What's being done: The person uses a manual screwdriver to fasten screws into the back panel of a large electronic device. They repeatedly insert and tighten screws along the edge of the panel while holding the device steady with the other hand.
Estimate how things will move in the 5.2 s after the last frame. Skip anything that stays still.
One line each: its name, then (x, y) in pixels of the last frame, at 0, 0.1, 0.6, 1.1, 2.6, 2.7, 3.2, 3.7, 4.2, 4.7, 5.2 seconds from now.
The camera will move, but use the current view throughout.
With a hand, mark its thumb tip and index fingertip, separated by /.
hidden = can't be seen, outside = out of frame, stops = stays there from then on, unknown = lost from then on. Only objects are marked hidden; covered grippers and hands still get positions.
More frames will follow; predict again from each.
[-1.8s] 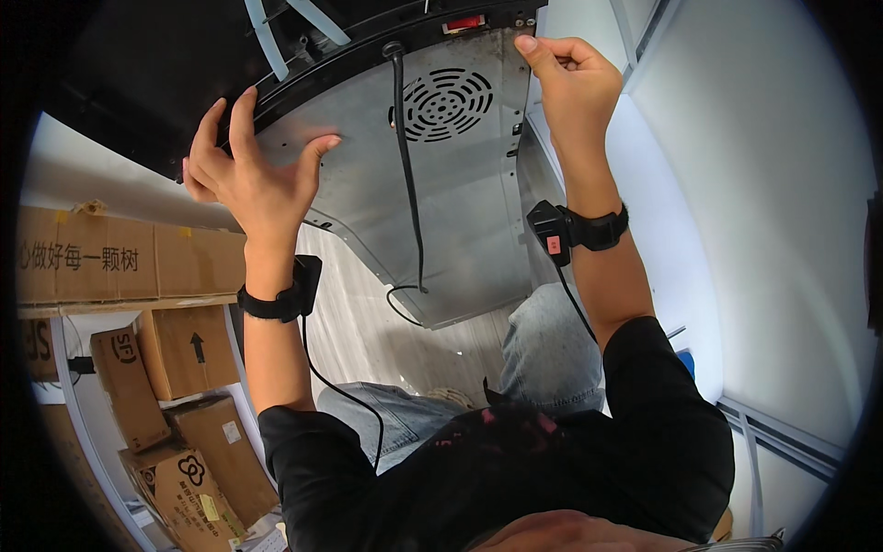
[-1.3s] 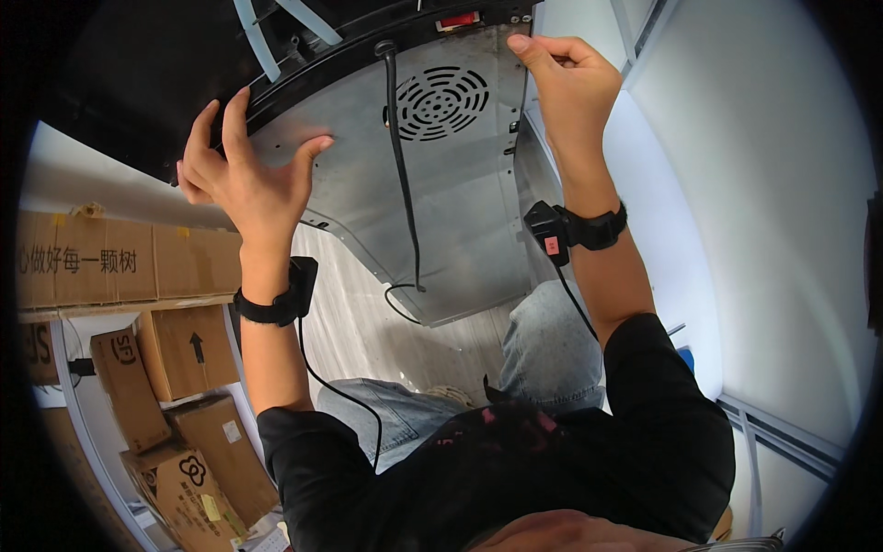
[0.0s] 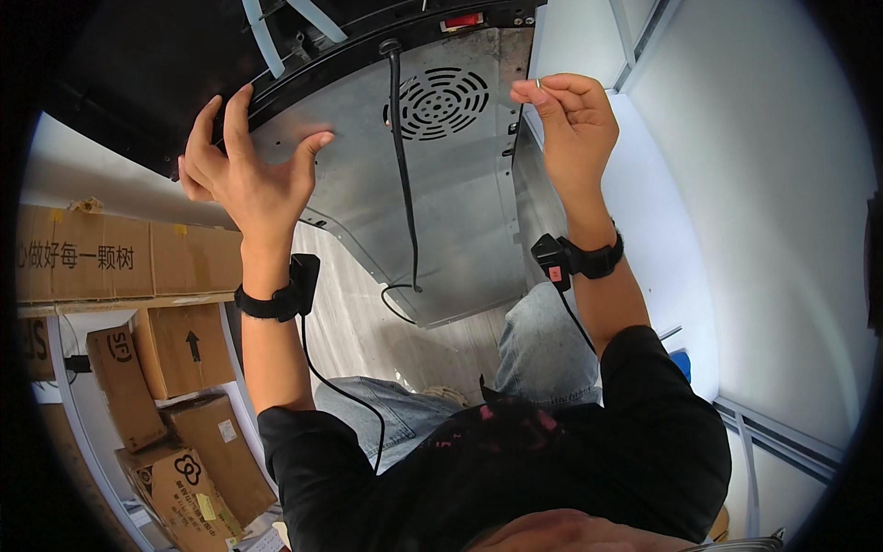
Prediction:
small silver screw: (538, 84) (530, 79) (519, 71) (520, 70) hidden hidden hidden (519, 70) stops
left hand: (334, 129)/(253, 87) (333, 130)/(253, 88) (335, 128)/(252, 88) (336, 130)/(252, 84) (337, 128)/(253, 86) (336, 127)/(253, 86) (338, 127)/(254, 85) (340, 130)/(258, 85) (337, 134)/(252, 86) (338, 136)/(256, 82) (316, 134)/(241, 90)
right hand: (534, 87)/(541, 72) (529, 83)/(535, 75) (517, 78)/(522, 76) (519, 75)/(526, 76) (520, 69)/(535, 78) (521, 68)/(535, 81) (524, 66)/(539, 95) (501, 92)/(527, 67) (496, 92)/(521, 73) (500, 99)/(522, 80) (499, 108)/(522, 85)

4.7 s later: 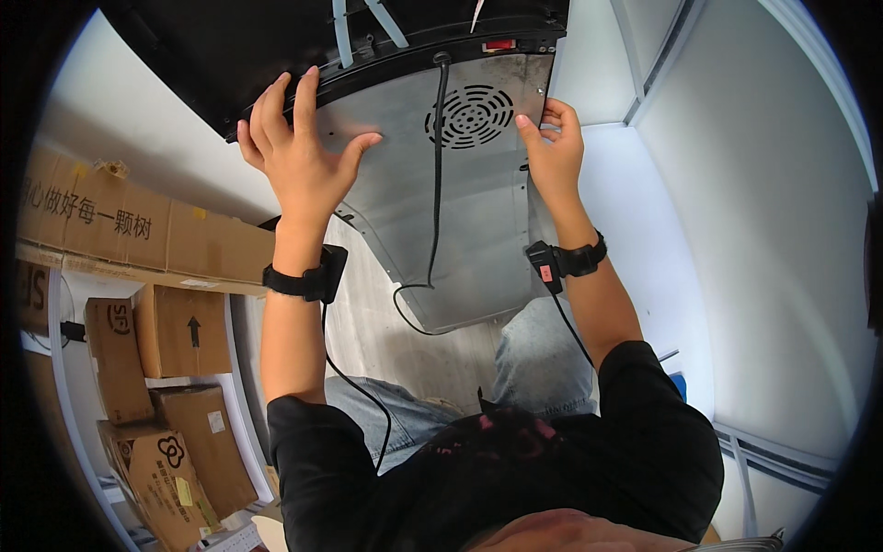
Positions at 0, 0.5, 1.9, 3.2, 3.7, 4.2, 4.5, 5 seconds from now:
small silver screw: hidden hidden hidden (586, 213) (493, 223) (307, 199) (314, 186) (317, 178)
left hand: (381, 132)/(320, 71) (364, 126)/(309, 74) (643, 280)/(641, 281) (579, 206)/(588, 225) (485, 214)/(494, 226) (308, 206)/(317, 201) (309, 189)/(316, 187) (313, 184)/(320, 180)
right hand: (520, 118)/(540, 103) (519, 126)/(539, 107) (620, 323)/(625, 322) (593, 210)/(591, 209) (498, 218)/(497, 211) (424, 150)/(433, 123) (351, 192)/(322, 147) (353, 169)/(319, 132)

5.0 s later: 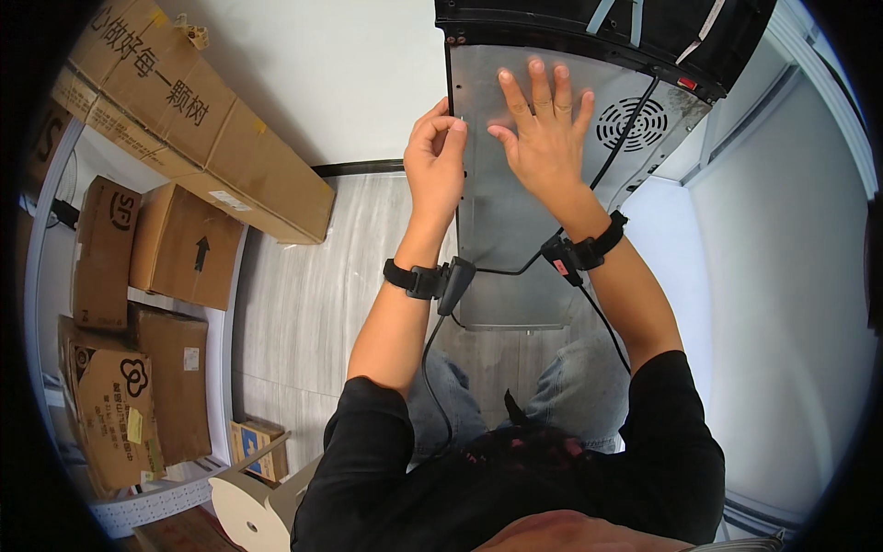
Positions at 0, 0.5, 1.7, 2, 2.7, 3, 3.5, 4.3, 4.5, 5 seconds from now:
small silver screw: (464, 119) (464, 115) (467, 108) (476, 109) (467, 97) (457, 86) (456, 87) stops
left hand: (459, 123)/(464, 123) (463, 120)/(465, 121) (467, 113)/(461, 112) (472, 113)/(469, 115) (467, 102)/(460, 103) (455, 91)/(447, 94) (455, 88)/(442, 97) (453, 89)/(439, 82) (454, 88)/(435, 76) (454, 91)/(443, 98)
right hand: (495, 128)/(501, 75) (496, 122)/(501, 71) (608, 210)/(617, 219) (603, 209)/(603, 223) stops

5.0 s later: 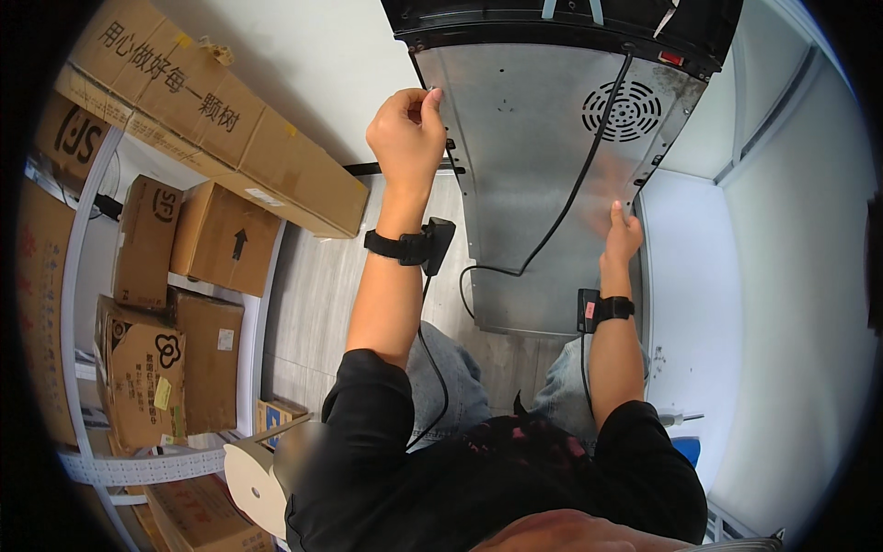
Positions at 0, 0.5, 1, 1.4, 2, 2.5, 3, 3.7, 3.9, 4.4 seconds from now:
gray-handled screwdriver: (676, 418) (676, 418) (676, 418) (676, 418) (675, 418) (674, 419) (700, 406) (733, 251) (716, 239) (540, 198)
left hand: (436, 91)/(428, 99) (440, 95)/(423, 97) (442, 95)/(425, 101) (445, 107)/(420, 101) (671, 284)/(672, 280) (731, 391)/(725, 391) (721, 364)/(717, 365) (722, 186)/(723, 187) (699, 172)/(704, 175) (512, 118)/(534, 128)
right hand: (617, 201)/(618, 223) (617, 201)/(618, 224) (616, 202)/(617, 214) (624, 202)/(630, 208) (747, 291)/(747, 283) (679, 409)/(677, 418) (687, 406)/(687, 410) (705, 304)/(722, 279) (691, 301)/(713, 278) (562, 269)/(583, 240)

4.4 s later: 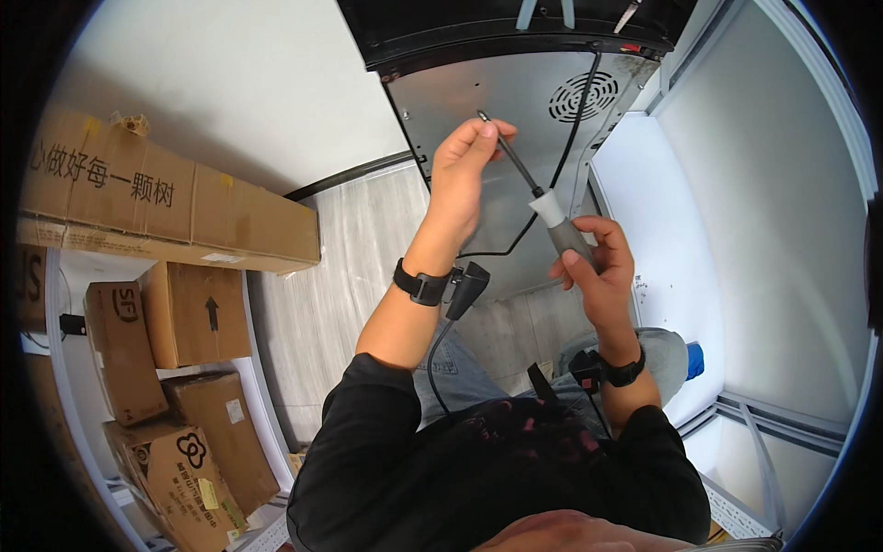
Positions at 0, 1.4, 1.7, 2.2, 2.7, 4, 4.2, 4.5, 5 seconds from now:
gray-handled screwdriver: (546, 206) (456, 212) (449, 210) (456, 207) (445, 208) (449, 204) stops
left hand: (490, 127)/(512, 131) (419, 123)/(445, 115) (417, 130)/(444, 129) (420, 125)/(442, 143) (423, 132)/(437, 156) (429, 140)/(444, 159) (429, 143)/(445, 161) (424, 141)/(439, 161) (424, 145)/(443, 154)
right hand: (567, 255)/(577, 224) (477, 257)/(480, 235) (489, 248)/(467, 234) (457, 261)/(475, 239) (438, 263)/(458, 234) (441, 281)/(466, 237) (442, 286)/(468, 246) (444, 286)/(458, 253) (444, 290)/(476, 247)

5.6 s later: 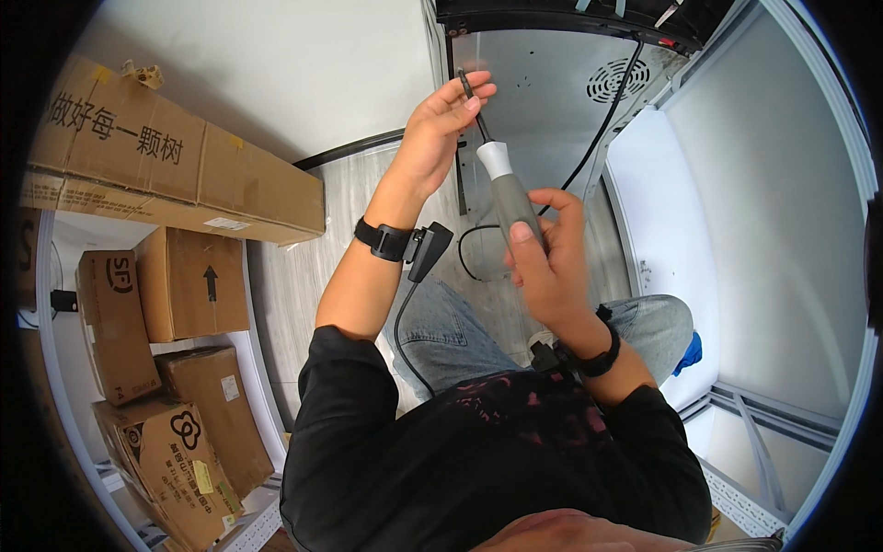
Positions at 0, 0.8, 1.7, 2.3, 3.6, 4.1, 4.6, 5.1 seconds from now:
gray-handled screwdriver: (494, 159) (496, 166) (507, 164) (520, 175) (683, 156) (683, 155) (685, 153) (692, 150)
left hand: (478, 98)/(486, 78) (483, 99)/(485, 76) (474, 95)/(483, 77) (488, 105)/(494, 90) (670, 101)/(676, 101) (665, 96)/(670, 99) (664, 96)/(670, 107) (676, 102)/(685, 120)
right hand: (509, 231)/(529, 200) (520, 220)/(501, 211) (548, 194)/(521, 200) (543, 210)/(532, 210) (684, 203)/(701, 192) (686, 199)/(711, 188) (698, 198)/(721, 189) (704, 199)/(716, 194)

